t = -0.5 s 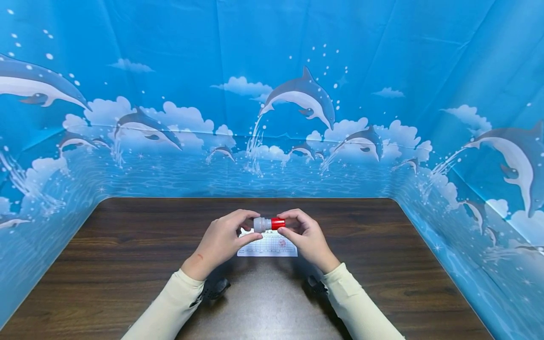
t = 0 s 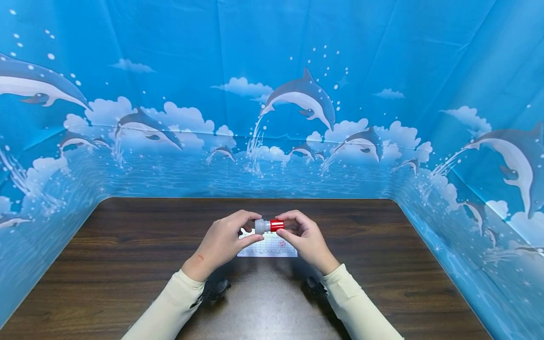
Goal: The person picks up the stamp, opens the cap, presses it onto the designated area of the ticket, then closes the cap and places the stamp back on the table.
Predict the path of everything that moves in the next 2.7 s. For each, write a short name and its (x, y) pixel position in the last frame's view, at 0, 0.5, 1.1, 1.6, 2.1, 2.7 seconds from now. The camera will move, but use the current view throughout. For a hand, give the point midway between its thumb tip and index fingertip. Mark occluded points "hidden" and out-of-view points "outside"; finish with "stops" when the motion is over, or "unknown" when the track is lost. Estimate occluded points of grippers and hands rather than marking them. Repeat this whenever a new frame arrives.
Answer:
red-handled stamp: (271, 226) (272, 226) (287, 218) (298, 216) (311, 212) (323, 214)
grey stamp cap: (258, 227) (259, 228) (276, 219) (288, 218) (302, 214) (316, 218)
left hand: (256, 230) (257, 231) (244, 227) (239, 237) (240, 241) (240, 242)
right hand: (270, 226) (270, 227) (286, 217) (298, 214) (311, 210) (319, 210)

